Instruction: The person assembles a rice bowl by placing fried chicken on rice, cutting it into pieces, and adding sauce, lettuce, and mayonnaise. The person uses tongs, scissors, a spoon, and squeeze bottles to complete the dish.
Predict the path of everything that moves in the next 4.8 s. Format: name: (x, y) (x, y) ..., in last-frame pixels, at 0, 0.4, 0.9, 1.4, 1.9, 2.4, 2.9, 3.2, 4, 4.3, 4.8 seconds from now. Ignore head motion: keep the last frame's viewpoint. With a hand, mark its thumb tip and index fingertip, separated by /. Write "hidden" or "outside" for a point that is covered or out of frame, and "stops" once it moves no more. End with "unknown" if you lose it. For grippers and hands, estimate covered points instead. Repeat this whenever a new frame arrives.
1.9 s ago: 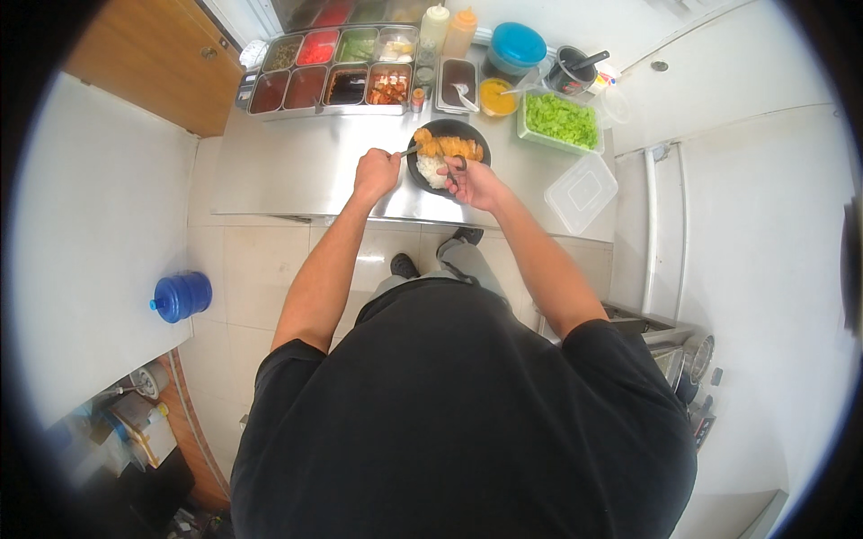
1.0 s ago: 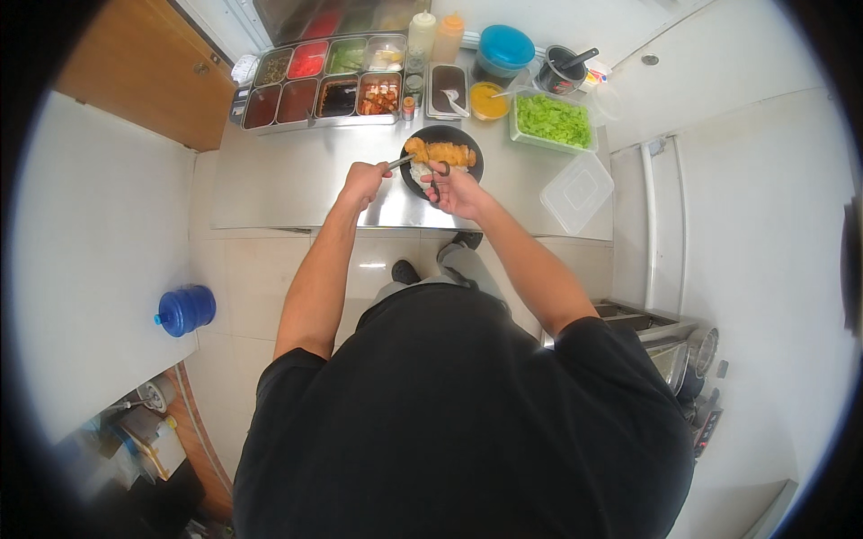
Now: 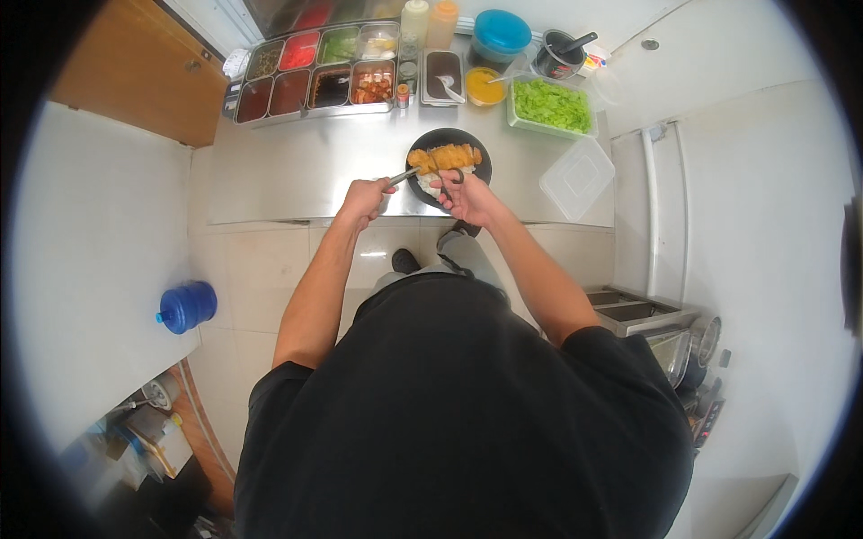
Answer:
metal tongs: (401, 177) (404, 177) (403, 173) (399, 173) (398, 170) (398, 168) (396, 164) (394, 162) (391, 156) (391, 155) (396, 148)
black-handled scissors: (444, 179) (444, 183) (444, 188) (437, 180) (440, 174) (437, 175) (437, 184) (437, 177) (436, 176) (428, 166) (444, 188)
left hand: (388, 179)/(393, 193) (393, 180)/(395, 195) (392, 174)/(392, 189) (387, 173)/(393, 188) (388, 170)/(390, 184) (387, 167)/(385, 183) (384, 164)/(379, 178) (379, 164)/(379, 176) (377, 156)/(375, 168) (379, 153)/(375, 165) (382, 147)/(365, 159)
right hand: (443, 173)/(433, 187) (436, 180)/(433, 188) (443, 182)/(435, 197) (429, 180)/(429, 187) (435, 168)/(429, 182) (424, 171)/(426, 178) (434, 178)/(429, 194) (432, 176)/(429, 188) (428, 173)/(427, 182) (417, 163)/(419, 173) (438, 177)/(434, 190)

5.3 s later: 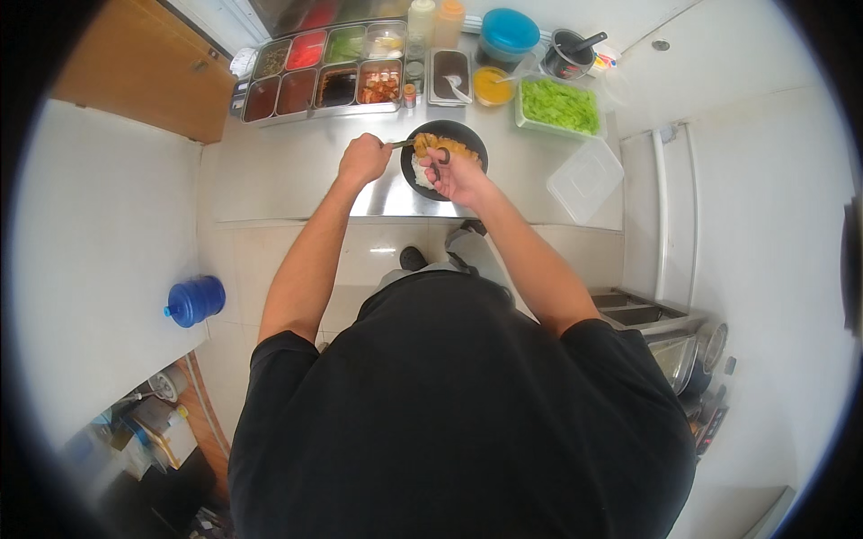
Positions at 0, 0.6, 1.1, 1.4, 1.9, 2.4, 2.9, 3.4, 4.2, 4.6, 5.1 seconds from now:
black bowl of rice: (445, 158) (445, 158) (445, 158) (445, 158) (445, 158) (445, 158) (445, 158) (445, 158) (434, 152) (423, 154) (420, 151)
metal tongs: (399, 144) (396, 147) (368, 141) (382, 140) (471, 81) (562, 48) (571, 51) hidden hidden hidden hidden
black-handled scissors: (437, 160) (443, 174) (604, 133) (607, 81) (566, 49) hidden hidden hidden hidden hidden hidden
left hand: (390, 147)/(380, 153) (388, 149)/(378, 158) (354, 149)/(369, 161) (367, 147)/(382, 158) (456, 89)/(463, 106) (563, 42)/(542, 47) (493, 62)/(480, 75) (402, 213)/(395, 215) (410, 181)/(402, 181) (392, 174)/(387, 176) (390, 177)/(385, 174)
right hand: (430, 149)/(423, 163) (438, 169)/(438, 176) (595, 127)/(590, 128) (606, 81)/(613, 84) (571, 49)/(571, 43) (622, 137)/(616, 139) (593, 134)/(588, 138) (458, 106)/(471, 105) (467, 87)/(473, 89) (481, 74)/(479, 86) (470, 89)/(475, 94)

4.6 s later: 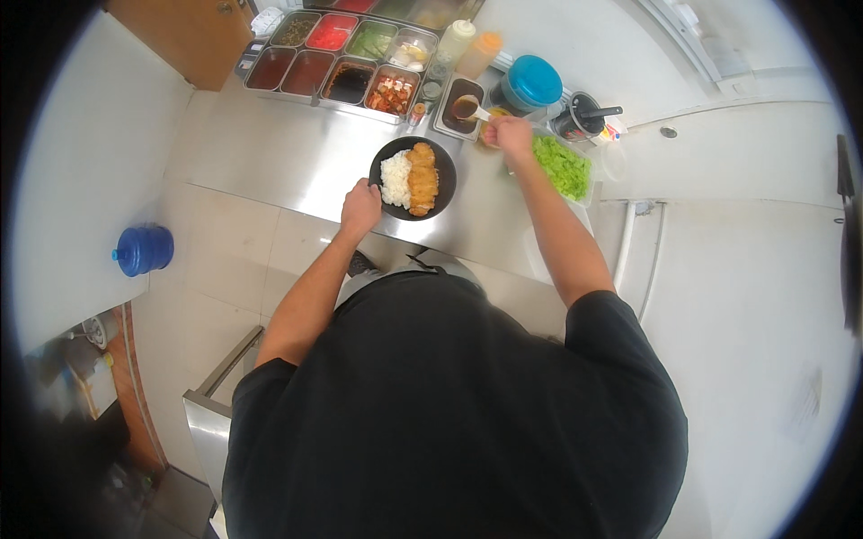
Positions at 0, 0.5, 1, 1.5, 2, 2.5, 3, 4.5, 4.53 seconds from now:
black bowl of rice: (413, 178) (411, 175) (412, 175) (406, 178) (401, 176) (397, 175) stops
white plastic sauce ladle: (472, 109) (470, 116) (474, 120) (431, 153) (427, 161) (416, 166) (416, 173) (408, 196) (408, 195)
left hand: (375, 186)/(369, 186) (372, 189)/(368, 184) (375, 189)/(373, 177) (378, 192)/(370, 175) (374, 192)/(364, 175) (373, 188)/(363, 171) stops
right hand: (492, 114)/(486, 124) (476, 124)/(479, 131) (498, 136)/(493, 140) (456, 159)/(454, 168) (452, 165)/(449, 174) (443, 170)/(441, 179) (441, 177)/(441, 187) (440, 191)/(444, 199) (440, 192)/(444, 199)

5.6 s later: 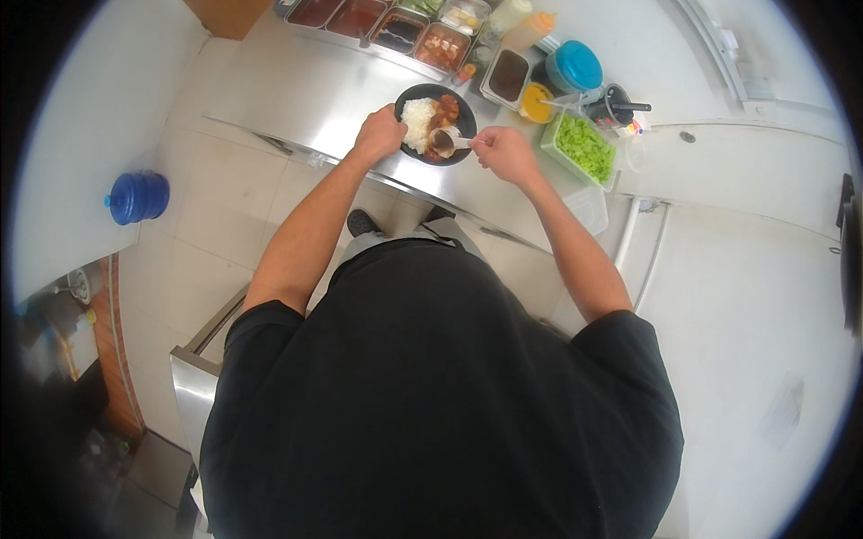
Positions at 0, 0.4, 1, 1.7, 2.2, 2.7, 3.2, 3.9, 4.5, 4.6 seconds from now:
black bowl of rice: (436, 124) (434, 126) (434, 126) (432, 128) (434, 128) (433, 133) (426, 128) (403, 116) stops
white plastic sauce ladle: (449, 141) (460, 118) (459, 129) (458, 125) (493, 99) (506, 86) (509, 80) (458, 121) (436, 133) (439, 132)
left hand: (398, 125)/(392, 115) (396, 127)/(390, 113) (393, 126)/(387, 114) (390, 128)/(388, 123) (390, 127)/(386, 122) (394, 138)/(388, 129) (391, 136)/(389, 142) (388, 129)/(389, 136) (317, 181)/(325, 185) (310, 199)/(315, 202)
right hand: (474, 143)/(478, 150) (479, 120)/(483, 125) (478, 138)/(480, 138) (472, 146)/(474, 144) (510, 117)/(512, 120) (519, 93)/(519, 100) (531, 91)/(526, 98) (477, 134)/(480, 133) (459, 147)/(462, 146) (461, 141)/(464, 139)

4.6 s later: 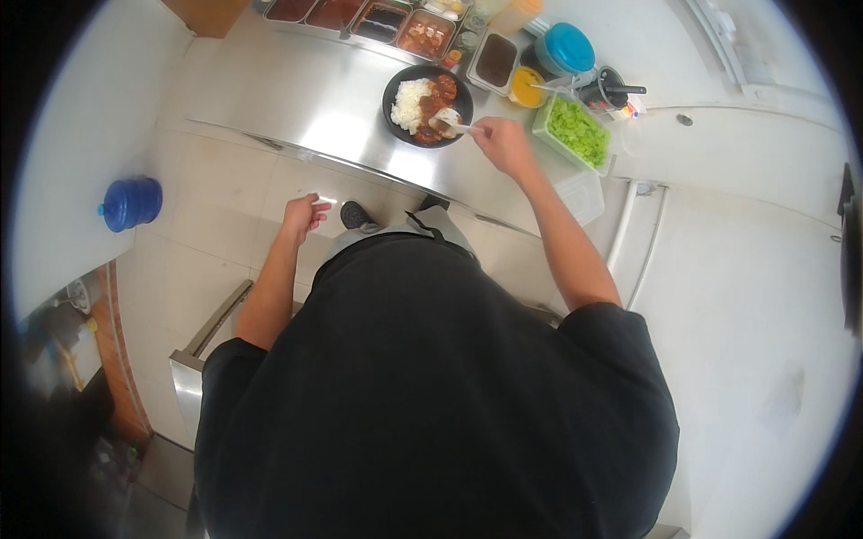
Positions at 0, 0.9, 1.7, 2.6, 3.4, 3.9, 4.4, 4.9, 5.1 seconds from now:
black bowl of rice: (427, 106) (427, 106) (427, 106) (416, 85) (470, 114) (500, 149) stops
metal tongs: hidden hidden hidden hidden hidden (576, 74) (604, 105) (620, 146) (595, 166)
white plastic sauce ladle: (452, 124) (434, 69) (446, 68) (484, 49) (471, 65) stops
left hand: (317, 195)/(322, 199) (300, 222)/(304, 226) (295, 223)/(299, 232) (356, 91)/(348, 86) (410, 150)/(401, 140) (361, 165)/(358, 161) (362, 175)/(361, 177) (364, 172)/(364, 176) (360, 165)/(356, 174)
right hand: (473, 132)/(475, 131) (450, 85)/(451, 81) (461, 94)/(465, 94) (492, 66)/(481, 73) (586, 93)/(588, 89) (572, 68)/(580, 71) (607, 109)/(611, 123) (619, 163)/(617, 167) (592, 177)/(592, 175)

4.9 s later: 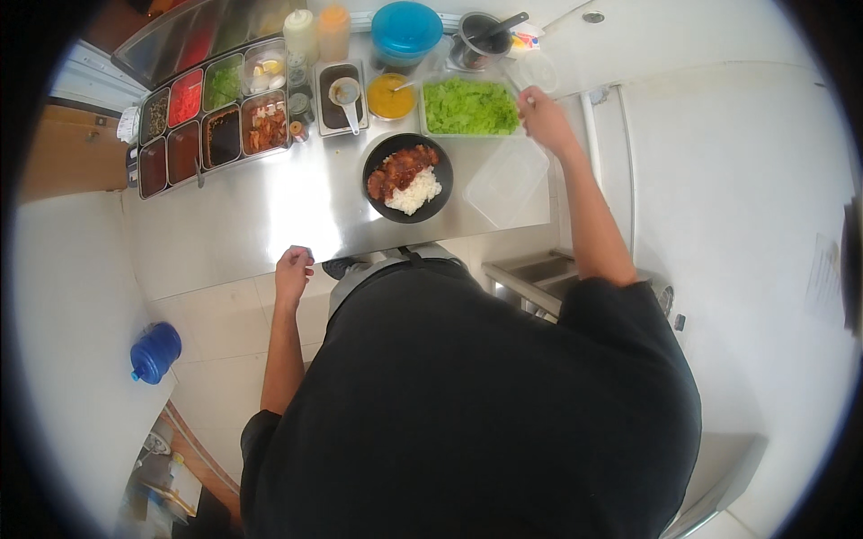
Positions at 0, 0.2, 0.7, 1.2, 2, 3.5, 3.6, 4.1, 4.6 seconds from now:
black bowl of rice: (407, 178) (407, 178) (407, 178) (385, 194) (376, 191) (361, 195) (361, 195) (356, 191) (352, 193)
metal tongs: (512, 84) (496, 121) (471, 119) (482, 130) (429, 182) (421, 202) (419, 206) (409, 192) (407, 196)
portion of lettuce leaves: hidden hidden hidden (461, 127) (401, 185) (386, 189) (385, 191) (378, 186) (373, 188)
left hand: (304, 255)/(307, 255) (297, 252)/(300, 258) (313, 242)/(315, 239) (354, 160)/(352, 155) (336, 169)/(335, 164) (324, 185)/(324, 182) (322, 183)/(322, 181) (317, 179)/(317, 177) (313, 181)/(313, 179)
right hand: (520, 104)/(520, 106) (499, 136)/(499, 131) (475, 129)/(479, 123) (487, 137)/(493, 129) (447, 195)/(453, 183) (446, 206)/(450, 193) (435, 213)/(438, 198) (420, 201)/(423, 189) (418, 203)/(424, 192)

